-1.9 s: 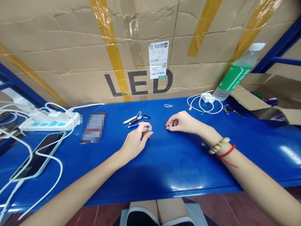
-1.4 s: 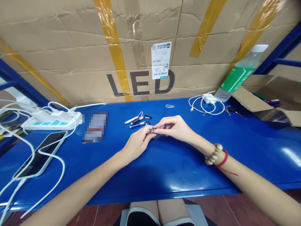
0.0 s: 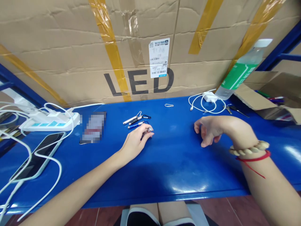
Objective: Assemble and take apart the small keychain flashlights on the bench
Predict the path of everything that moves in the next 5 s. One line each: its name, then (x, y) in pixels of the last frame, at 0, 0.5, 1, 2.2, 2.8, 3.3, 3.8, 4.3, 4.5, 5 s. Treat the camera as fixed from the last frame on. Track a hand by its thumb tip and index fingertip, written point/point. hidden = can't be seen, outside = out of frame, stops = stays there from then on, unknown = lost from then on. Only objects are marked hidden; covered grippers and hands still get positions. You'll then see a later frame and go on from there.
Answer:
silver button battery: hidden (168, 135) (159, 132) (151, 130) hidden hidden hidden hidden hidden hidden
silver button battery: (204, 113) (204, 113) (204, 113) (204, 113) hidden hidden (200, 111) (176, 108) (153, 126) (152, 132)
right hand: (204, 148)/(198, 136) (169, 138)/(169, 134) (159, 133)/(161, 130) (154, 130)/(153, 129) (198, 110)/(199, 107) (200, 111)/(200, 111) (201, 112)/(202, 111) (177, 110)/(175, 110) (155, 127)/(153, 126) (152, 132)/(152, 132)

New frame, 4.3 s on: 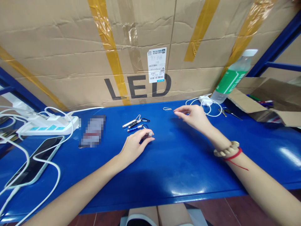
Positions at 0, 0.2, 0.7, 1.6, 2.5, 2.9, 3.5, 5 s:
silver button battery: (174, 112) (153, 129) (152, 135) hidden hidden hidden hidden hidden
left hand: (153, 137)/(153, 136) (153, 138)/(154, 136) (153, 139)/(156, 136) (152, 138)/(154, 135) (152, 138)/(155, 135) (152, 138)/(155, 136) (151, 137)/(153, 131) (146, 131)/(145, 129)
right hand: (175, 113)/(174, 113) (154, 129)/(152, 129) (151, 135)/(151, 135) (151, 134)/(154, 133) (152, 138)/(152, 135) (152, 138)/(153, 135) (152, 136)/(153, 136) (185, 130)/(191, 131)

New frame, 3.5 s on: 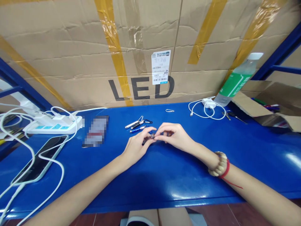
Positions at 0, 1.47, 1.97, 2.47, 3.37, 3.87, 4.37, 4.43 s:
dark keychain flashlight body: (148, 138) (145, 133) (145, 133) (147, 134) (147, 134) (152, 138) stops
small flashlight end cap: hidden hidden hidden hidden (162, 126) (161, 128) (158, 130) (158, 129)
left hand: (154, 139)/(156, 133) (149, 133)/(148, 131) (150, 133)/(149, 131) (152, 135)/(151, 132) (152, 136)/(154, 133) (154, 141)/(158, 139) (155, 140)/(157, 134) (154, 139)/(157, 134)
right hand: (155, 138)/(156, 138) (188, 133)/(194, 134) unknown

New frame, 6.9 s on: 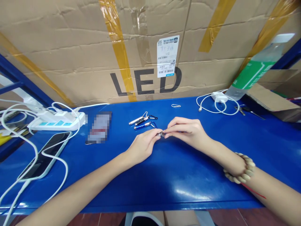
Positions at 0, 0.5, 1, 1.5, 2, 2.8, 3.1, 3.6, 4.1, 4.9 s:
dark keychain flashlight body: (159, 134) (160, 138) (159, 138) (157, 136) (159, 136) (159, 136) (160, 140) (159, 140) (159, 139) (159, 135)
left hand: (158, 135)/(164, 135) (160, 139)/(161, 141) (159, 139)/(159, 142) (160, 138)/(164, 130) (160, 137)/(166, 135) (160, 138)/(165, 139) (160, 141)/(162, 143) (159, 140)/(160, 144) (161, 139)/(162, 140) (159, 136)/(164, 136)
right hand: (167, 135)/(164, 134) (166, 138)/(166, 139) (162, 138)/(165, 139) (159, 136)/(167, 140) (160, 136)/(168, 140) (166, 137)/(164, 138) (166, 140)/(166, 142) (163, 139)/(167, 140) (159, 136)/(168, 142) (165, 136)/(164, 132)

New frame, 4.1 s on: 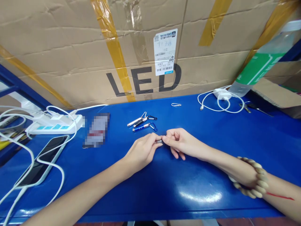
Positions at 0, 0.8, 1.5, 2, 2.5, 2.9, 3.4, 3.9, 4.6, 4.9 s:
dark keychain flashlight body: (158, 142) (158, 138) (160, 139) (161, 144) (161, 144) (159, 140) (159, 138) (159, 138) (158, 138) (157, 136)
small flashlight end cap: (162, 141) (162, 137) (165, 139) (165, 144) (164, 144) (163, 139) (163, 138) (163, 137) (163, 135) (163, 134)
left hand: (160, 142)/(161, 143) (158, 139)/(163, 138) (161, 141)/(167, 141) (161, 145)/(166, 147) (161, 144)/(166, 145) (160, 141)/(165, 138) (159, 140)/(165, 134) (160, 139)/(165, 133) (158, 139)/(165, 136) (159, 138)/(164, 133)
right hand: (158, 140)/(168, 145) (164, 139)/(163, 135) (169, 138)/(167, 140) (167, 143)/(168, 146) (165, 145)/(172, 147) (160, 140)/(171, 143) (160, 139)/(171, 143) (159, 139)/(170, 143) (159, 138)/(164, 149) (160, 137)/(163, 142)

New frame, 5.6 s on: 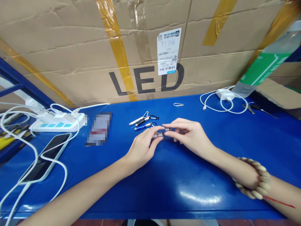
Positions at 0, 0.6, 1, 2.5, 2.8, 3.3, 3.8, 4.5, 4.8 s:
dark keychain flashlight body: (158, 134) (159, 136) (163, 143) (162, 140) (160, 137) (162, 141) (160, 140) (159, 137) (163, 142)
small flashlight end cap: (166, 130) (164, 135) (169, 143) (164, 140) (163, 136) (165, 141) (165, 139) (165, 137) (168, 142)
left hand: (161, 137)/(164, 129) (160, 138)/(164, 135) (163, 143)/(167, 143) (161, 140)/(167, 141) (160, 138)/(165, 137) (162, 142)/(166, 145) (161, 142)/(164, 141) (162, 141)/(164, 136) (163, 144)/(171, 137)
right hand: (165, 133)/(161, 127) (165, 135)/(166, 135) (166, 145)/(170, 144) (161, 141)/(168, 150) (165, 138)/(165, 134) (167, 139)/(166, 141) (163, 139)/(166, 141) (163, 138)/(167, 140) (165, 144)/(171, 144)

